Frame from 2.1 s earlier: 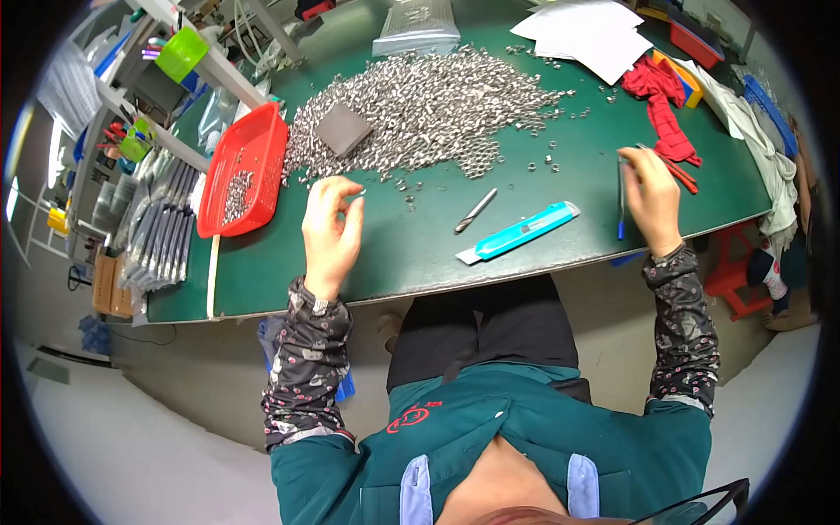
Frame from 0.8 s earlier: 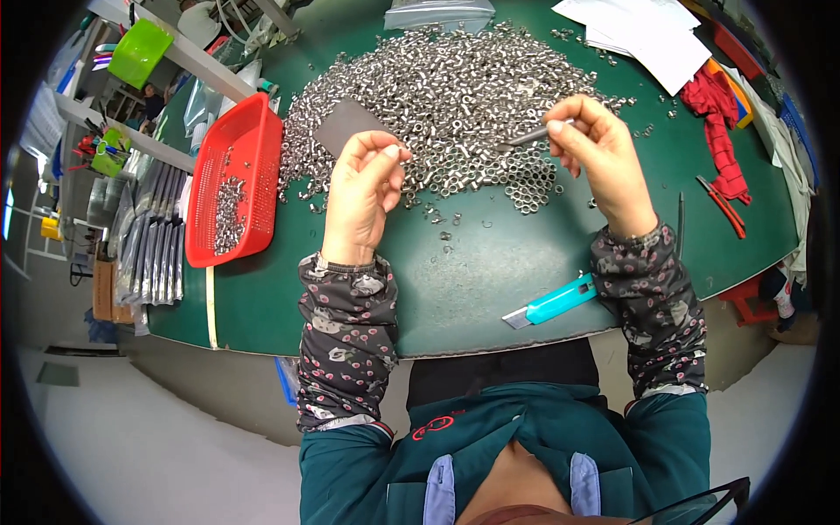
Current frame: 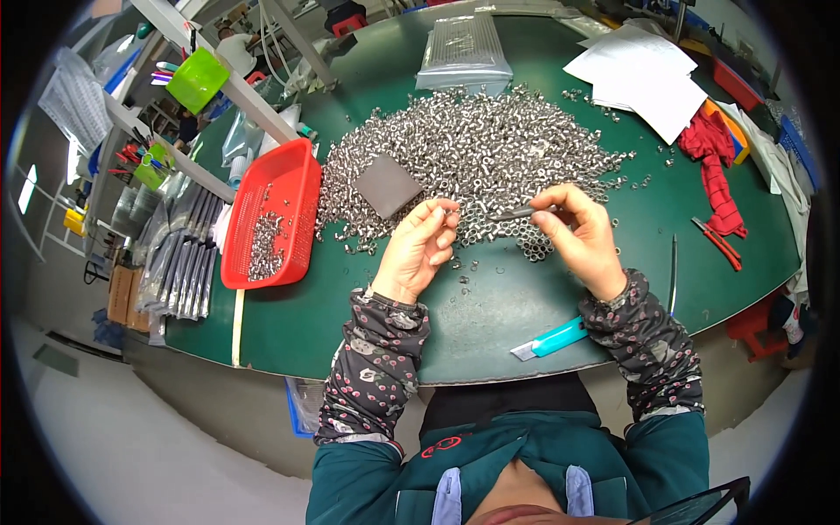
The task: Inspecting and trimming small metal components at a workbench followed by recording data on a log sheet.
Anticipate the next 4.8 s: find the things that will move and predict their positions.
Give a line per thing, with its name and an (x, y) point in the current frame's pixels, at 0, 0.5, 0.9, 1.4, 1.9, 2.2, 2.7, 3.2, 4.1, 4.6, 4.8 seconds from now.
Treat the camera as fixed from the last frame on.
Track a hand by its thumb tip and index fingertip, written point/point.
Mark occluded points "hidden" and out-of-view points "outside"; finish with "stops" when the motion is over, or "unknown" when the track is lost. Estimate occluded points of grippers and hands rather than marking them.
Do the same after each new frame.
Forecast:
metal drill bit: (522, 213) (508, 222) (507, 226) (509, 229) stops
small metal ring: (449, 211) (465, 219) (471, 223) (476, 226) stops
left hand: (437, 209)/(450, 206) (452, 212)/(465, 212) (462, 216)/(472, 225) (463, 220)/(474, 223) stops
right hand: (537, 218)/(534, 208) (524, 232)/(526, 219) (523, 238)/(525, 223) (522, 240)/(524, 225) (522, 241)/(529, 229) (522, 241)/(531, 230) (527, 237)/(527, 220) (525, 244)/(529, 226) (523, 243)/(535, 233) (523, 237)/(536, 233) (522, 236)/(537, 234)

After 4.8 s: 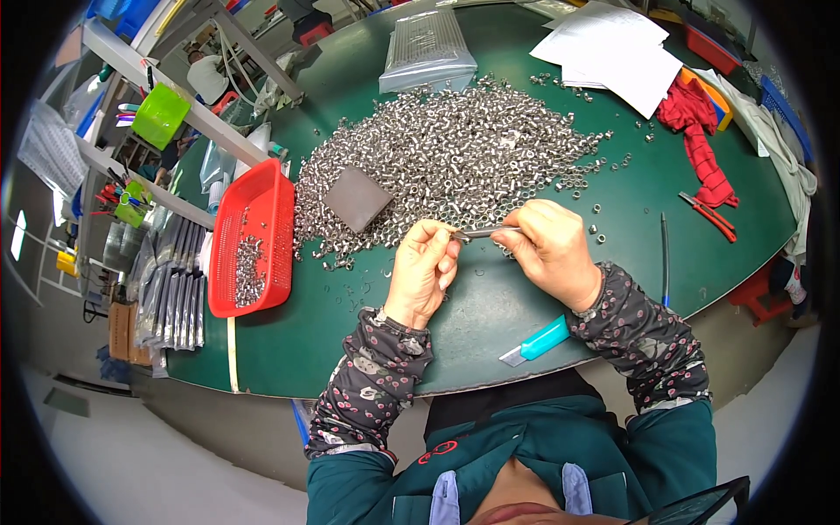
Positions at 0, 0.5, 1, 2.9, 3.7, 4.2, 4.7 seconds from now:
right hand: (497, 237)/(513, 233) (498, 231)/(515, 239) (501, 234)/(508, 220) (496, 235)/(514, 234) (501, 217)/(523, 246) (502, 218)/(512, 222) (500, 233)/(511, 224)

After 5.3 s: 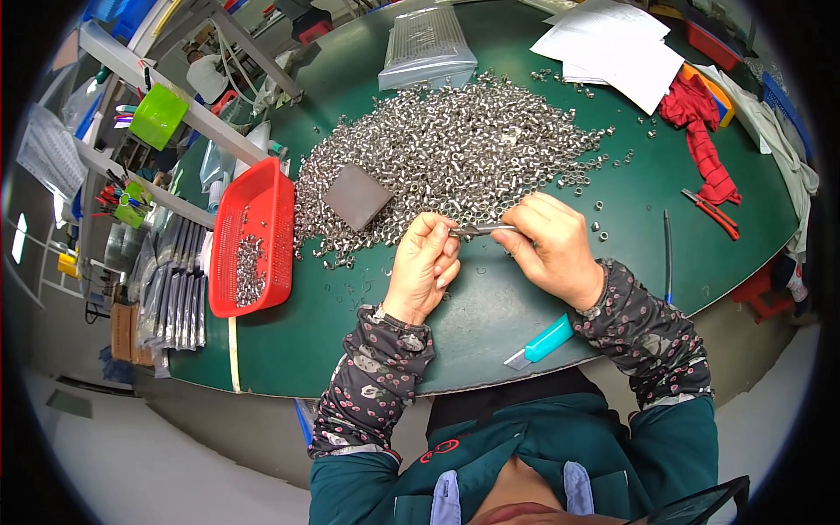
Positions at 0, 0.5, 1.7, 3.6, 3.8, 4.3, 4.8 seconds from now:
metal drill bit: (486, 230) (487, 231) (488, 226) (490, 217) (494, 234) (504, 287) (503, 282)
small metal ring: (451, 231) (452, 232) (451, 228) (444, 223) (436, 222) (430, 217) (429, 217)
left hand: (437, 225)/(448, 226) (439, 226)/(449, 226) (439, 225)/(444, 224) (430, 223)/(441, 220) (420, 220)/(434, 216) (418, 216)/(428, 210) (415, 217)/(424, 213)
right hand: (497, 237)/(514, 230) (498, 237)/(515, 233) (500, 216)/(516, 242) (506, 208)/(526, 244) (504, 230)/(521, 236) (520, 294)/(538, 281) (543, 310)/(552, 282)

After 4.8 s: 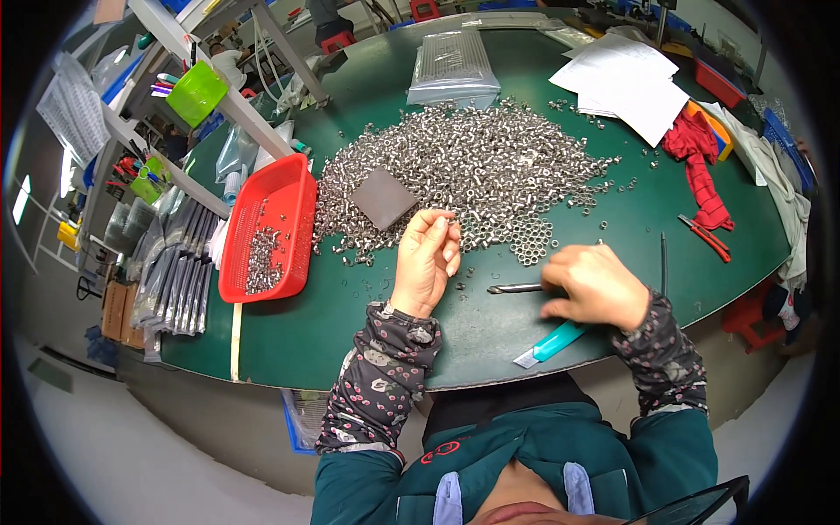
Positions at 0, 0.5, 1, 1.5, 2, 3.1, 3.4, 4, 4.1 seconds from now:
turquoise utility knife: (560, 339) (564, 306) (507, 230) (505, 237) (506, 237) (505, 229) stops
small metal ring: (451, 220) (438, 208) (435, 213) (444, 218) (447, 222) (448, 226) (447, 226) (451, 235) (451, 234)
left hand: (439, 219)/(447, 216) (424, 206)/(434, 202) (425, 212)/(433, 209) (432, 215)/(440, 214) (436, 217)/(443, 219) (438, 218)/(446, 223) (438, 217)/(444, 225) (444, 224)/(450, 236) (444, 225)/(452, 237)
right hand: (550, 314)/(559, 288) (568, 326)/(572, 295) (508, 243)/(509, 221) (505, 248)/(501, 229) (506, 250)/(505, 232) (519, 246)/(510, 215) (518, 246)/(510, 215) (522, 240)/(513, 214) (524, 237)/(515, 211)

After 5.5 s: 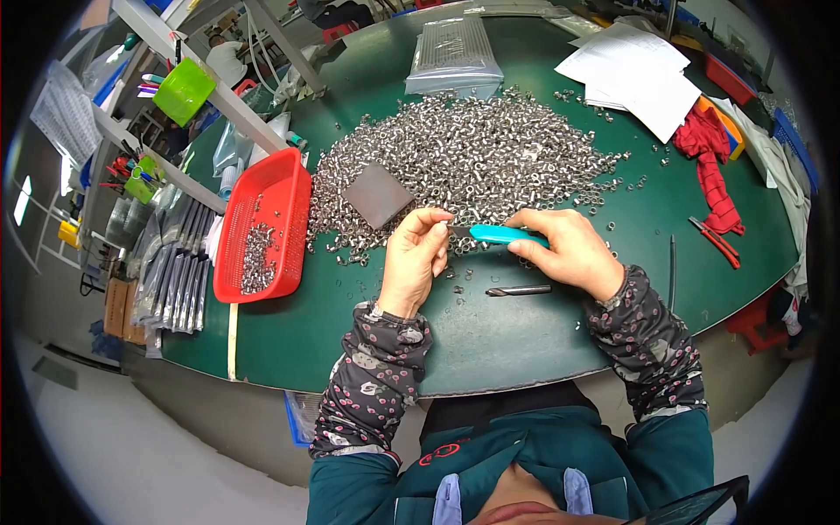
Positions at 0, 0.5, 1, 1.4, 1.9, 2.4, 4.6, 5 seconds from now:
turquoise utility knife: (512, 238) (512, 232) (509, 223) (518, 213) (528, 196) (532, 200) (527, 208) (518, 229)
small metal ring: (450, 226) (450, 226) (448, 223) (445, 227) (476, 240) (447, 226) stops
left hand: (443, 227)/(447, 218) (444, 226)/(449, 217) (439, 222)/(448, 216) (433, 220)/(452, 227) (468, 235)/(481, 246) (436, 221)/(451, 216) (441, 224)/(448, 215) unknown
right hand: (513, 248)/(515, 232) (518, 246)/(518, 224) (522, 238)/(518, 212) (523, 229)/(527, 203) (514, 218)/(527, 193) (526, 217)/(534, 200) (522, 225)/(530, 203) (517, 243)/(526, 225)

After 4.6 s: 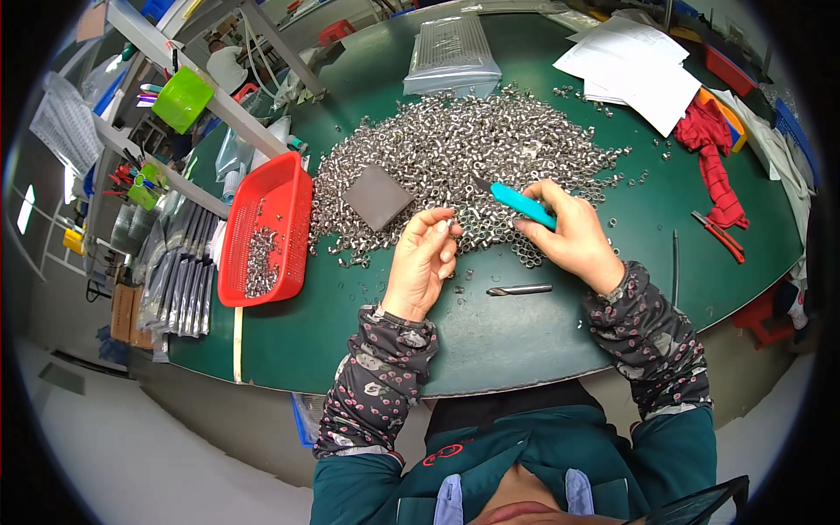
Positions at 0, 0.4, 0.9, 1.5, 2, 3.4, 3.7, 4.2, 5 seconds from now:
turquoise utility knife: (526, 206) (518, 228) (514, 238) (513, 236) (517, 214) (519, 214) (524, 208) (533, 198) (528, 183)
right hand: (522, 223)/(530, 202) (517, 242)/(526, 223) (514, 250)/(520, 234) (513, 250)/(522, 232) (521, 230)/(531, 212) (521, 227)/(529, 208) unknown

